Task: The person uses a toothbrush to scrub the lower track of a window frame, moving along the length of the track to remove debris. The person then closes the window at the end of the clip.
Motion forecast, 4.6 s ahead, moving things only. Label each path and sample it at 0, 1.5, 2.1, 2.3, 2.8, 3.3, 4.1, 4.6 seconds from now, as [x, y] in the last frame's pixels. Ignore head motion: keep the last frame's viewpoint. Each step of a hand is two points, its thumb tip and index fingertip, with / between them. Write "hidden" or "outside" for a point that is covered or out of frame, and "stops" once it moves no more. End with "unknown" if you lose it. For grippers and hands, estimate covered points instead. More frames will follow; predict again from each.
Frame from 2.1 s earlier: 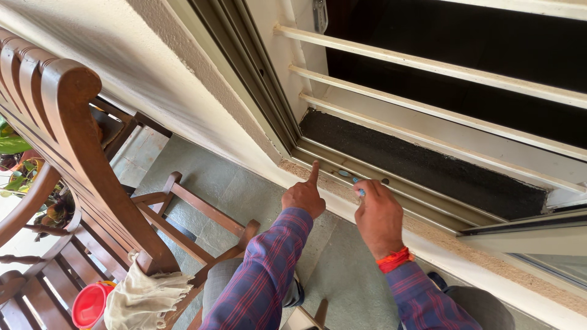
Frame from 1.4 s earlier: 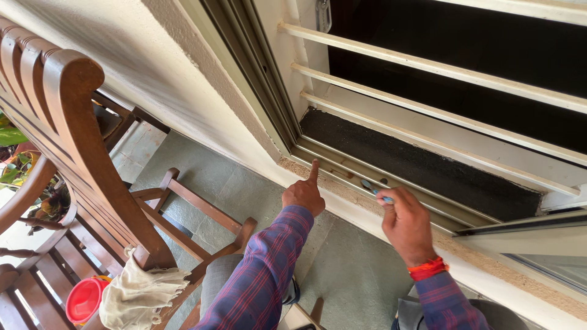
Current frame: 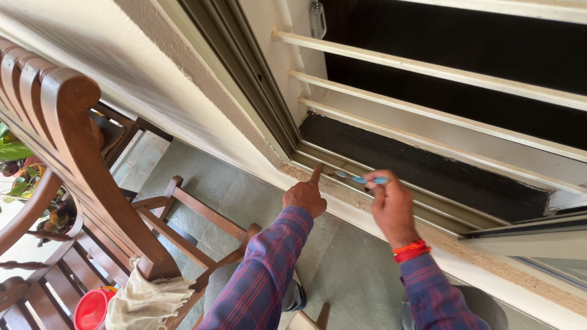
blue toothbrush: [360, 180] [441, 189] [467, 180] [471, 183] [427, 183] [406, 173] [392, 136] [333, 110]
left hand: [316, 202]/[314, 162] [343, 177]/[343, 162] [336, 175]/[339, 163] [337, 175]/[341, 164] [333, 171]/[337, 162] [331, 168]/[334, 159] [327, 167]/[331, 158] [321, 164]/[324, 155]
right hand: [373, 182]/[369, 177] [435, 179]/[445, 182] [458, 171]/[472, 176] [467, 175]/[482, 182] [424, 171]/[431, 176] [411, 170]/[416, 167] [392, 144]/[389, 134] [342, 122]/[334, 113]

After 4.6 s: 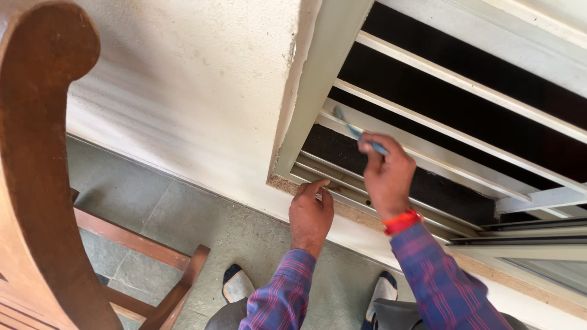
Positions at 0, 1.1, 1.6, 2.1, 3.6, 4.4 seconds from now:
blue toothbrush: [358, 133] [423, 235] [445, 284] [497, 320] outside outside
sliding glass window panel with beige frame: [550, 270] [550, 270] [550, 270] [550, 270] outside [538, 133]
left hand: [324, 190]/[327, 179] [330, 195]/[326, 176] [350, 247]/[344, 226] [537, 250]/[530, 198] [472, 169]/[481, 129] outside
right hand: [367, 148]/[360, 137] [435, 246]/[439, 230] [461, 296]/[467, 278] outside/[516, 316] outside outside

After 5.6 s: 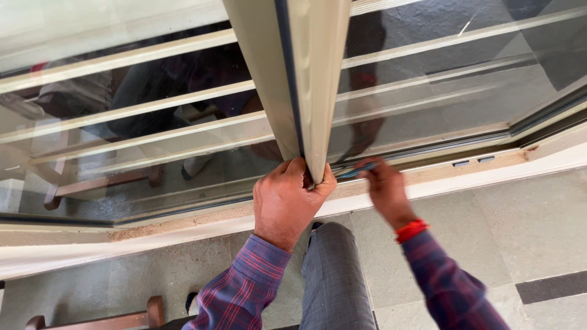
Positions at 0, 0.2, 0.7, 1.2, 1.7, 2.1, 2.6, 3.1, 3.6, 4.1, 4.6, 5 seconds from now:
blue toothbrush: [356, 171] [366, 172] [361, 171] [429, 160] [513, 169] [577, 106] outside outside outside [446, 184] [396, 193] [464, 188]
sliding glass window panel with beige frame: [156, 110] [154, 108] [166, 106] [170, 108] [201, 102] [198, 104] [196, 103] [191, 96] [179, 72] [194, 63] [198, 109] [293, 102]
left hand: [325, 164]/[307, 177] [324, 165]/[306, 180] [343, 163]/[323, 177] [354, 163]/[336, 174] [366, 165]/[346, 178] [367, 171]/[346, 180] [365, 169]/[346, 177] [364, 168]/[345, 175] [364, 174]/[342, 180] [308, 177]/[309, 178] [10, 204]/outside [102, 199]/[58, 191]
right hand: [365, 173]/[362, 167] [382, 171]/[374, 162] [371, 173]/[367, 168] [466, 149]/[446, 152] [528, 157]/[527, 153] [563, 113]/outside outside outside [574, 109]/outside [434, 172]/[438, 157] [378, 184]/[403, 166] [448, 175]/[469, 167]

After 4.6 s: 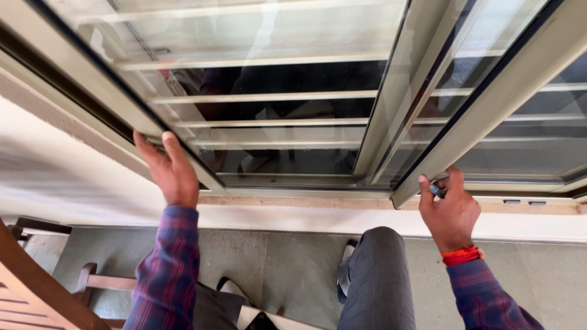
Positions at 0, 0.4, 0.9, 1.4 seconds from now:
blue toothbrush: [436, 191] [496, 196] [585, 199] hidden
sliding glass window panel with beige frame: [298, 96] [368, 102] [446, 106] [471, 117]
left hand: [167, 134]/[132, 129] [224, 143]/[193, 134] [269, 146]/[277, 138] [320, 149]/[330, 144]
right hand: [422, 181]/[445, 169] [483, 183]/[502, 178] [575, 196]/[582, 198] [562, 207]/[574, 203]

